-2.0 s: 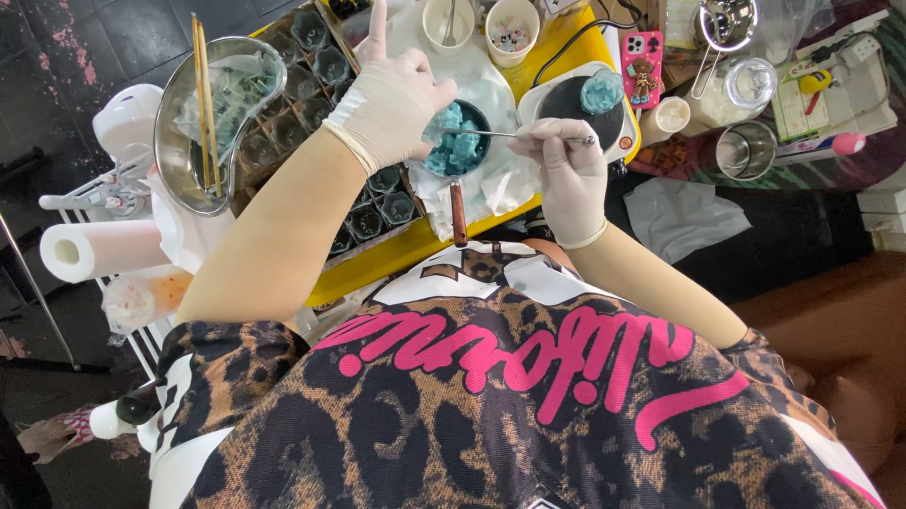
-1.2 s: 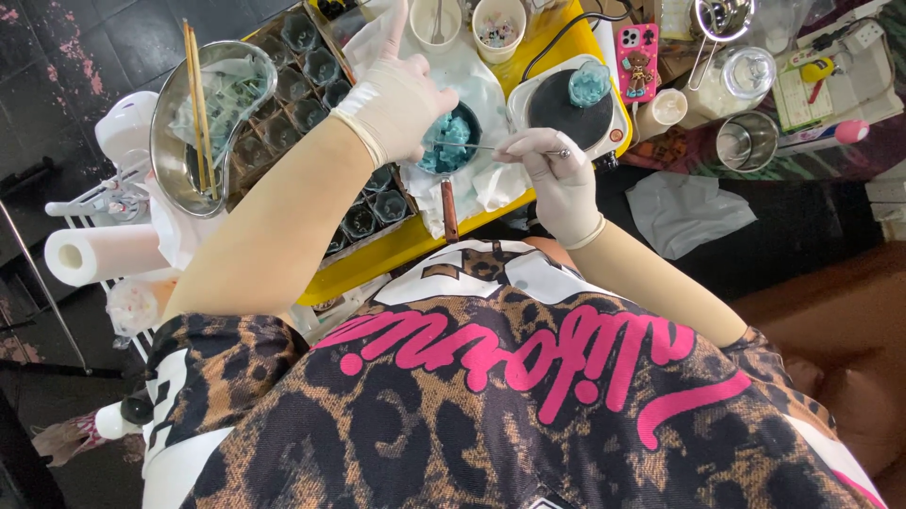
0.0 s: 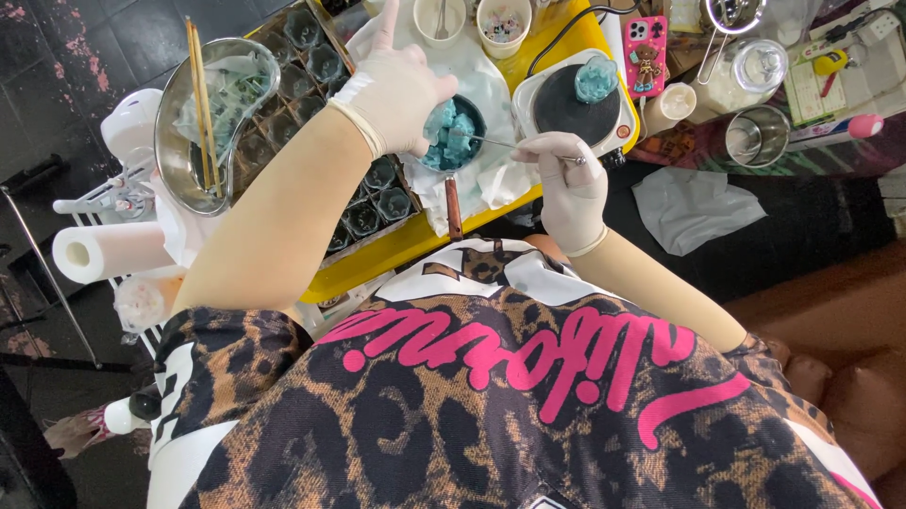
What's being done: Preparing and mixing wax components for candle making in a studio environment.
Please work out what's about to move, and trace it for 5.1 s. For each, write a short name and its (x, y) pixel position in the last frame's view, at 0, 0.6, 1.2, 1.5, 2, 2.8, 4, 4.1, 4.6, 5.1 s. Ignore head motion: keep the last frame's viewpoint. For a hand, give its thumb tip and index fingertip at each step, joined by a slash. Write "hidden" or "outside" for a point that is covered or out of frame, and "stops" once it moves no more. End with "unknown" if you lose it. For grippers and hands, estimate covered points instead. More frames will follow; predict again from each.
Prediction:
long metal stirring spoon: (518, 147) (521, 133) (524, 156) (535, 155) (544, 148) (581, 151) (806, 128) (803, 127) (798, 132) (797, 136)
small faceted glass cup: (430, 116) (420, 121) (409, 128) (408, 125) (411, 130) (440, 157) (563, 164) (565, 169) (571, 165) (577, 160)
small faceted glass cup: (595, 81) (595, 81) (595, 81) (595, 81) (595, 81) (595, 81) (595, 81) (595, 81) (598, 153) (582, 149)
left hand: (415, 149)/(434, 99) (422, 153)/(416, 100) (430, 146)/(403, 113) (430, 145)/(402, 111) (430, 150)/(403, 115) (452, 179)/(435, 139) (558, 183)/(539, 152) (561, 189)/(536, 149) (579, 174)/(562, 120) (571, 162)/(544, 133)
right hand: (543, 150)/(532, 149) (552, 133)/(543, 120) (562, 155)/(562, 147) (578, 154)/(579, 146) (585, 147)/(586, 139) (628, 153)/(631, 142) outside outside outside outside

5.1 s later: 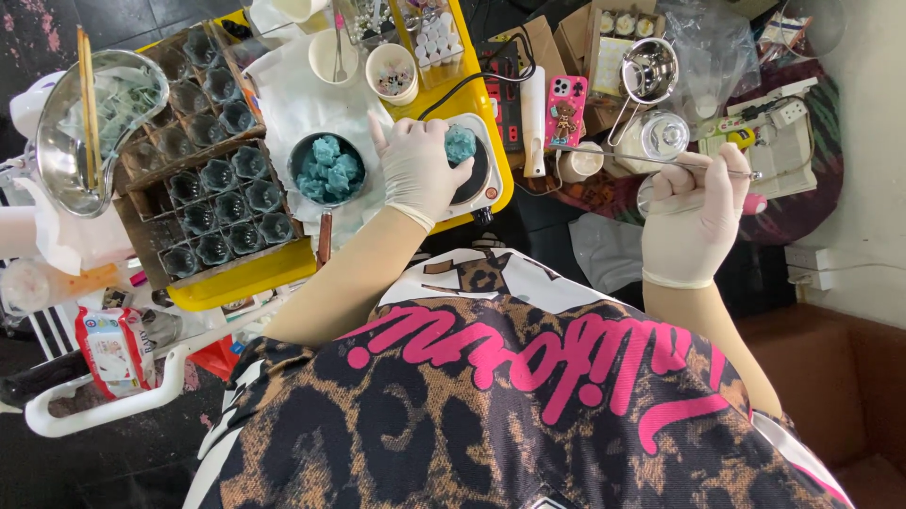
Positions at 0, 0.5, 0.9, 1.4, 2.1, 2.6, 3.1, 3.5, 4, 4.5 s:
long metal stirring spoon: (648, 160) (650, 150) (581, 137) (444, 173) (358, 199) (363, 197) (334, 250) (338, 234) (351, 140) (368, 146)
small faceted glass cup: (457, 144) (432, 132) (388, 162) (341, 187) (322, 205) (320, 203) (328, 196) (332, 193) (329, 135) (346, 126)
left hand: (468, 163)/(446, 133) (454, 154)/(424, 117) (410, 183)/(383, 141) (366, 201)/(331, 168) (350, 233)/(334, 191) (348, 228)/(332, 191) (351, 231)/(341, 185) (355, 225)/(339, 177) (344, 159)/(329, 116) (327, 151)/(334, 105)
right hand: (723, 165)/(729, 149) (736, 157)/(744, 142) (668, 133)/(668, 121) (495, 169)/(511, 163) (391, 198)/(391, 200) (403, 204)/(407, 207) (376, 271)/(337, 272) (380, 258)/(350, 255) (387, 147)/(388, 146) (405, 153)/(404, 157)

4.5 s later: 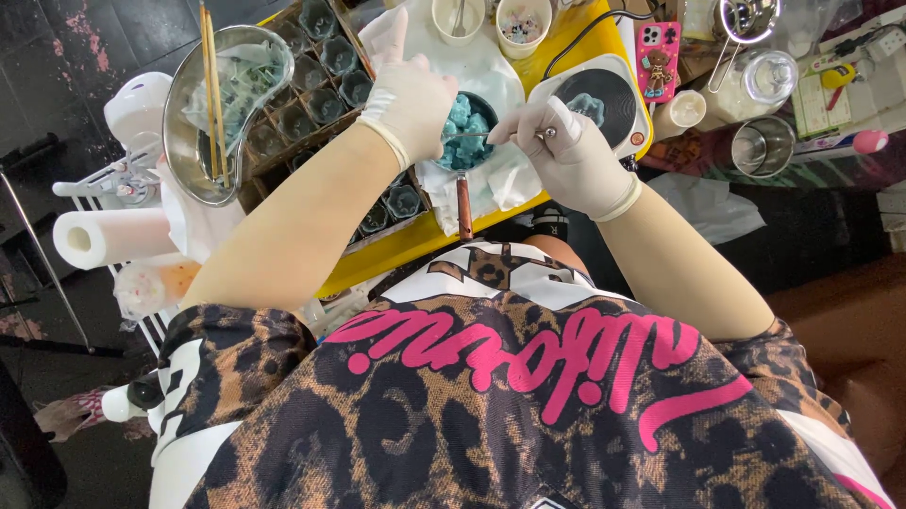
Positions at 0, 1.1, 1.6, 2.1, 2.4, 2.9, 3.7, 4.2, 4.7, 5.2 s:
long metal stirring spoon: (490, 134) (532, 159) (531, 164) (548, 163) (561, 156) (543, 151) (555, 147) (548, 143) (548, 154) (534, 145)
left hand: (427, 143)/(432, 96) (438, 113)/(452, 90) (436, 116)/(455, 85) (444, 97)/(457, 87) (449, 94)/(458, 88) (440, 96)/(456, 84) stops
right hand: (525, 138)/(529, 142) (572, 159)/(585, 157) (568, 167)/(580, 169) (592, 166)/(604, 168) (600, 158)/(615, 158) (575, 156)/(584, 156) (588, 149)/(602, 147) (582, 159)/(595, 159) (584, 179)/(593, 187) (568, 154)/(581, 153)

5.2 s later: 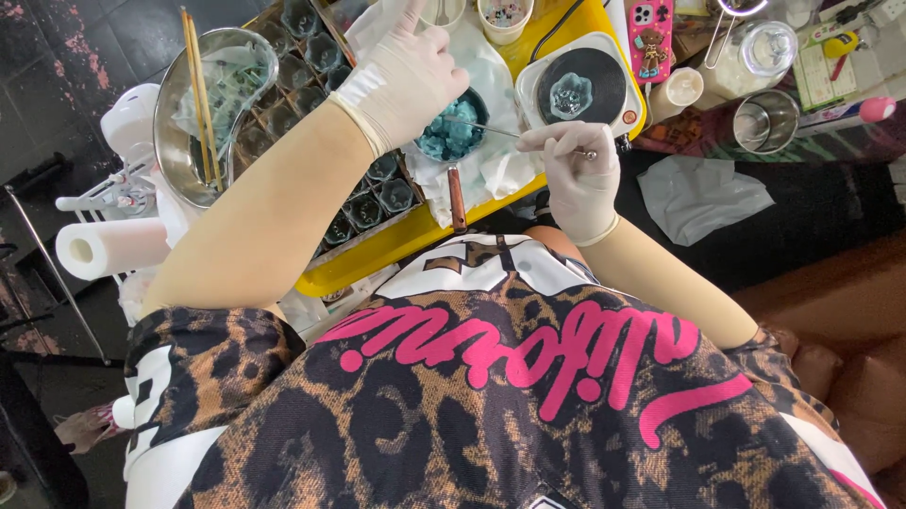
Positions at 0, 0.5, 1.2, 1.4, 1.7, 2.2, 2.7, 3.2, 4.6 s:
long metal stirring spoon: (515, 136) (508, 137) (505, 144) (507, 137) (513, 142) (519, 142) (530, 115) (513, 127) (801, 81)
small faceted glass cup: hidden hidden hidden hidden hidden hidden (444, 107) (438, 105) (643, 122)
left hand: (421, 92)/(436, 83) (420, 98)/(438, 81) (425, 94)/(441, 81) (432, 89)/(445, 80) (432, 86)/(444, 79) (414, 89)/(434, 76) (425, 120)/(443, 81) (416, 115)/(436, 74) (604, 144)/(594, 98)
right hand: (550, 143)/(563, 142) (542, 147)/(551, 148) (537, 152)/(548, 155) (538, 147)/(552, 152) (540, 153)/(556, 155) (551, 152)/(562, 153) (567, 109)/(581, 112) (553, 124)/(569, 124) outside

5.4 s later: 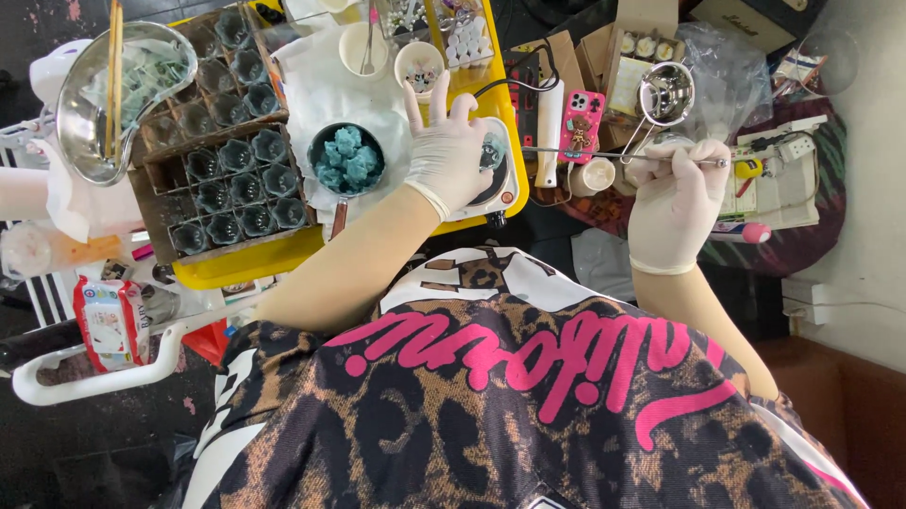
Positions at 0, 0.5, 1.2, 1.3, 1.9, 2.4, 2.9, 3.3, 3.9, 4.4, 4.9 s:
long metal stirring spoon: (616, 156) (619, 162) (607, 158) (609, 159) (612, 156) (539, 176) (472, 176) (463, 188) (476, 185) (480, 189) (470, 193)
small faceted glass cup: hidden hidden (474, 169) (474, 169) (474, 172) (443, 184) (405, 189) stops
small faceted glass cup: (491, 147) (504, 156) (521, 136) stops
left hand: (489, 178)/(476, 140) (504, 181)/(477, 131) (486, 191)/(462, 157) (482, 188)/(463, 157) (480, 188)/(462, 164) (456, 201)/(431, 166) (418, 210)/(396, 170) (418, 204)/(393, 172) (417, 203)/(396, 172) (420, 193)/(394, 168) (420, 197)/(398, 170)
right hand: (679, 154)/(698, 151) (679, 159)/(693, 159) (659, 156)/(674, 150) (660, 158)/(675, 154) (666, 155)/(683, 150) (592, 172)/(611, 175) (517, 180)/(528, 181) (502, 192)/(511, 195) (517, 185)/(528, 189) (522, 194)/(533, 197) (503, 200)/(515, 208)

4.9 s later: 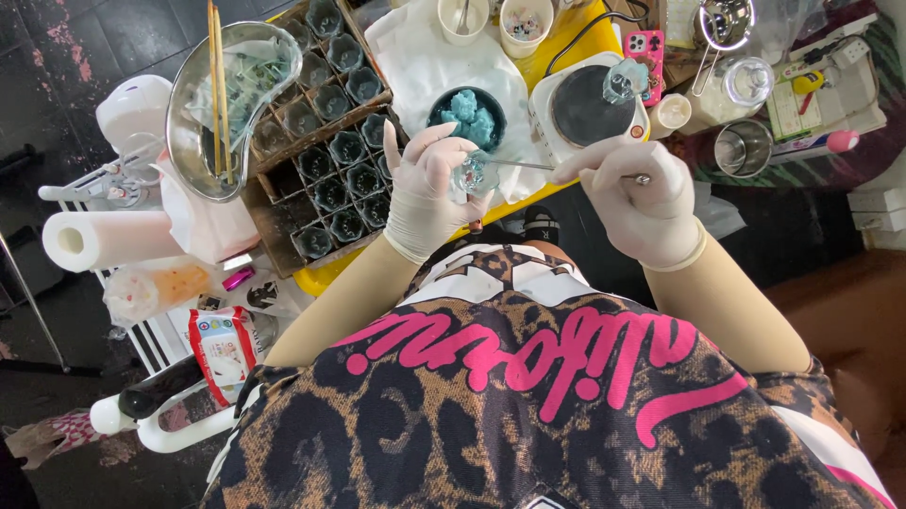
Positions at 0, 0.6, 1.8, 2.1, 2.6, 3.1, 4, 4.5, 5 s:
long metal stirring spoon: (549, 168) (498, 231) (529, 205) (557, 163) (535, 175) (541, 172) (551, 160) (544, 154) (558, 177)
small faceted glass cup: (473, 174) (469, 169) (469, 178) (472, 196) (474, 201) (472, 200) (471, 183) (468, 178) (470, 169)
left hand: (485, 182)/(463, 158) (488, 177)/(456, 154) (494, 191)/(461, 158) (483, 223)/(469, 170) (483, 233)/(471, 178) (484, 225)/(471, 178) (480, 203)/(463, 166) (483, 204)/(462, 166) (479, 180)/(453, 158)
right hand: (586, 170)/(603, 175) (522, 286)/(495, 273) (548, 228)/(563, 222) (604, 131)/(632, 127) (571, 152)/(592, 158) (582, 158)/(601, 165) (594, 151)/(614, 153) (583, 132)/(603, 136) (608, 169)/(628, 180)

